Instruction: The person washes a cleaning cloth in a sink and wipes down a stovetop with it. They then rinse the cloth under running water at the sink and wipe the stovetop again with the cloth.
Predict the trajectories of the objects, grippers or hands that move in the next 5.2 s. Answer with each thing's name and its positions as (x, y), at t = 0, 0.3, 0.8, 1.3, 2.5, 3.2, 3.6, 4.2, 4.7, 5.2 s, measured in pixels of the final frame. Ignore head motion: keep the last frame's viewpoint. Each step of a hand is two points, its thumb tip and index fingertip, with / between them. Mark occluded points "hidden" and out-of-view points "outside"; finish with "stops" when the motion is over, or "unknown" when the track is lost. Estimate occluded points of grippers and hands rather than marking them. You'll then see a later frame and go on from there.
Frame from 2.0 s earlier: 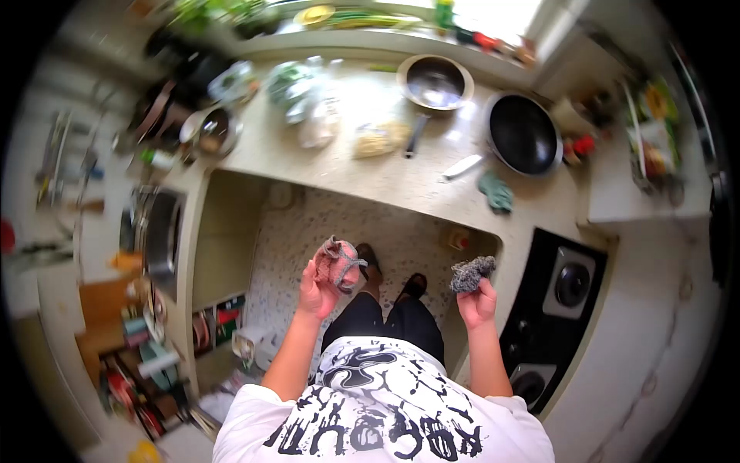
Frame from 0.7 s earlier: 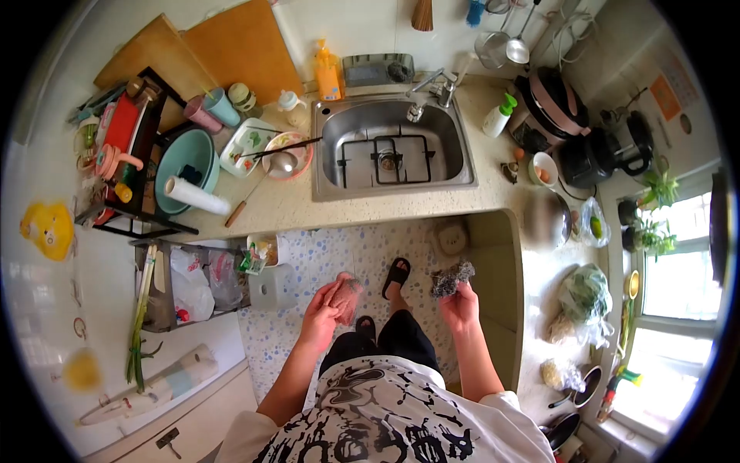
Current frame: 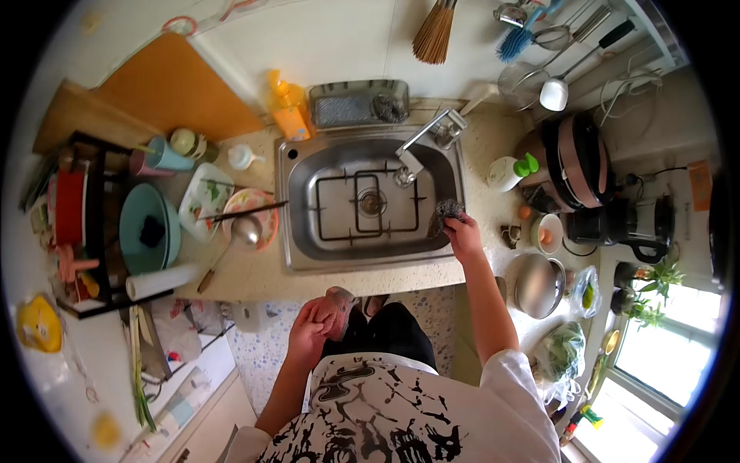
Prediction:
pink cleaning cloth with gray trim: (335, 310) (331, 273) (347, 100) (349, 135) (391, 189) (388, 205) (389, 205) (371, 208) (346, 211) (320, 177)
steel wool scrubber: (446, 216) (444, 197) (440, 200) (474, 211) stops
left hand: (317, 327)/(325, 300) (309, 285)/(317, 262) (340, 122)/(337, 101) (340, 140)/(336, 123) (379, 175)/(391, 174) (383, 192)/(385, 185) (381, 194)/(385, 188) (344, 213)/(358, 223) (324, 211)/(347, 205) (321, 163)/(327, 184)
right hand: (446, 219)/(446, 210) (445, 202)/(446, 193) (440, 204)/(439, 197) (475, 215)/(476, 210) (423, 167)/(426, 143) (422, 160)/(428, 138) (390, 208)/(392, 197) (362, 200)/(367, 206) (341, 208)/(338, 202) (352, 231)/(351, 209)

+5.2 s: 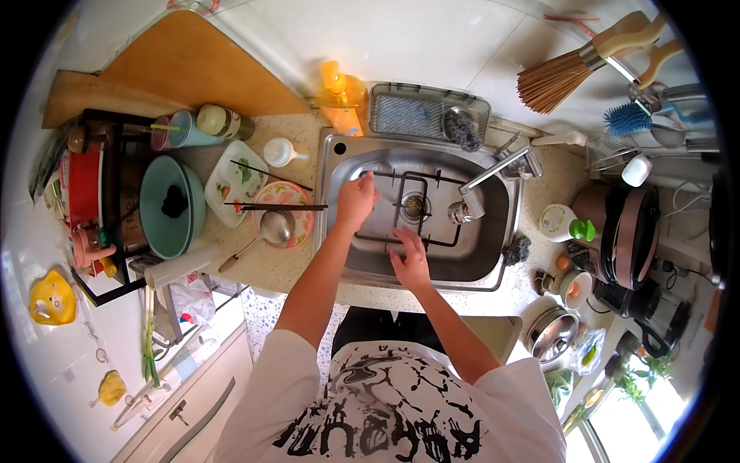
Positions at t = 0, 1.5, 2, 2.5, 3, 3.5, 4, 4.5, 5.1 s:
pink cleaning cloth with gray trim: (368, 189) (465, 354) (445, 457) outside outside outside outside outside outside
left hand: (372, 173)/(374, 197) (464, 341)/(462, 336) (458, 451)/(456, 448) (446, 462)/outside outside outside outside outside outside
right hand: (392, 253)/(396, 230) (457, 367)/(476, 354) outside/(441, 459) outside outside outside outside outside outside

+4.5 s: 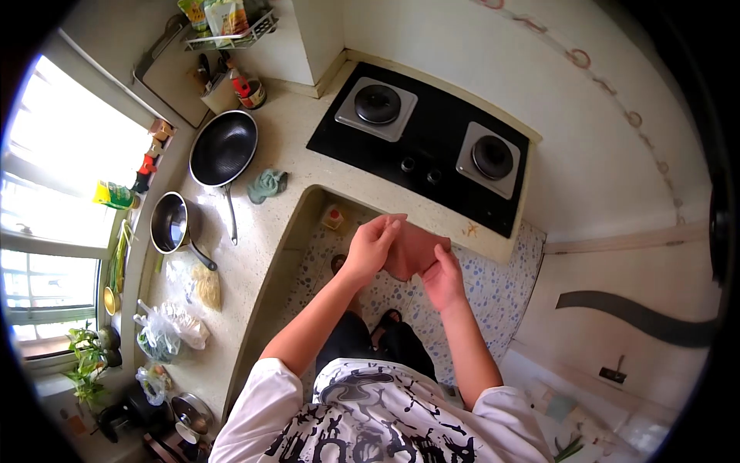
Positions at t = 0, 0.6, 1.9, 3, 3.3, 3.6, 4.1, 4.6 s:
pink cleaning cloth with gray trim: (412, 250) (394, 137) (355, 70) (314, 127) (324, 132) (358, 145) (341, 131) (311, 139)
left hand: (398, 225)/(405, 218) (305, 153)/(300, 142) (312, 147)/(302, 139) stops
right hand: (439, 246)/(429, 233) (407, 123)/(405, 122) (357, 73)/(354, 71) (320, 129)/(313, 128) (330, 136)/(326, 138) (363, 149)/(356, 151) (349, 123)/(345, 125) (312, 145)/(309, 141)

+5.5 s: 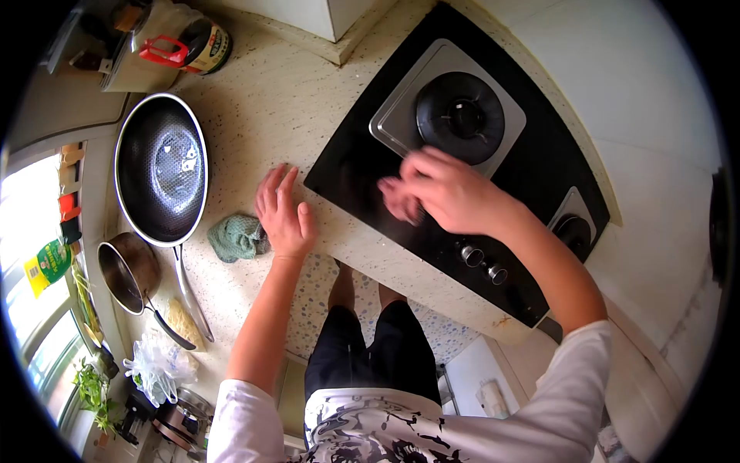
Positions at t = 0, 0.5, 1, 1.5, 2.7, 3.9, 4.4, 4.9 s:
pink cleaning cloth with gray trim: (401, 198) (370, 146) (459, 214) (375, 152) (430, 197) (468, 44) (534, 115) (502, 61)
right hand: (410, 198)/(405, 200) (382, 161)/(373, 135) (474, 229)/(464, 208) (386, 159)/(387, 131) (437, 202)/(433, 177) (479, 49)/(463, 45) (541, 125)/(529, 115) (516, 63)/(499, 50)

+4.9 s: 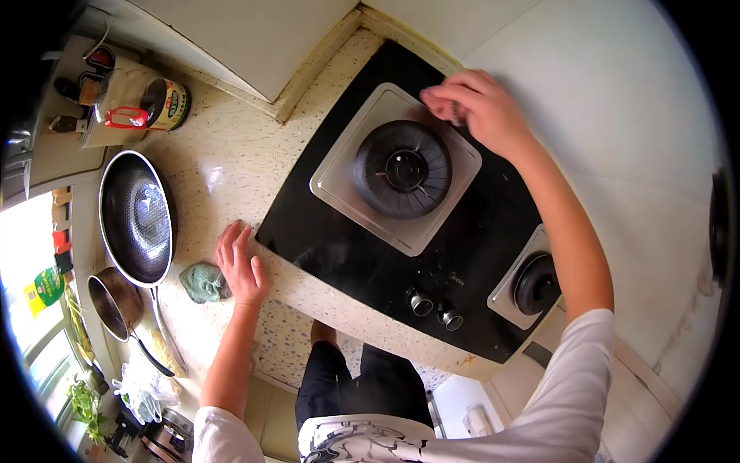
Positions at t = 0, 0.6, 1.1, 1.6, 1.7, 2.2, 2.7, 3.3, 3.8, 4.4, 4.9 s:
pink cleaning cloth with gray trim: (444, 104) (448, 124) (467, 181) (442, 226) (436, 232) (471, 224) (432, 245) (411, 240) (384, 235) (310, 208) (378, 75)
right hand: (461, 103)/(439, 93) (459, 134)/(437, 128) (477, 192)/(462, 175) (446, 235)/(437, 220) (440, 243)/(433, 227) (483, 230)/(476, 213) (439, 253)/(433, 241) (418, 250)/(413, 236) (389, 248)/(386, 227) (322, 211)/(312, 194) (381, 65)/(375, 56)

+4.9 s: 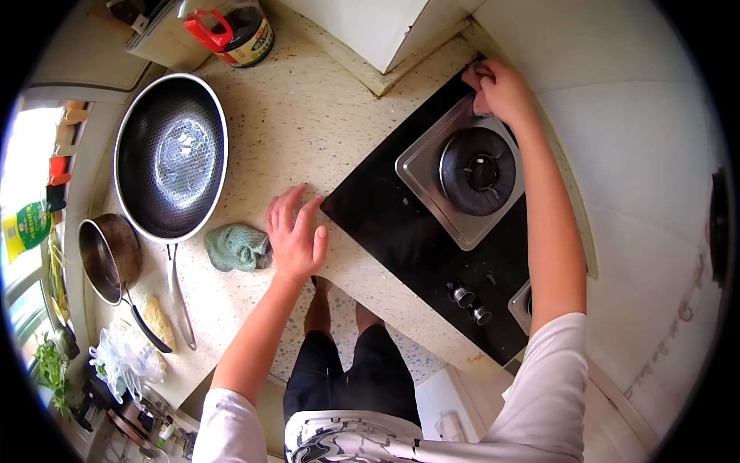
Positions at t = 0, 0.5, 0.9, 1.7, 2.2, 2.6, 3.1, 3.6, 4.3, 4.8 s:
pink cleaning cloth with gray trim: (478, 84) (389, 147) (389, 230) (391, 217) (475, 274) (496, 292) (555, 175) (522, 235) (560, 210) (516, 274)
right hand: (485, 77)/(478, 67) (398, 149)/(386, 144) (396, 240)/(387, 228) (386, 239)/(386, 232) (471, 285)/(469, 280) (502, 292)/(499, 292) (562, 181)/(560, 171) (526, 243)/(526, 233) (562, 219)/(563, 206) (518, 286)/(521, 269)

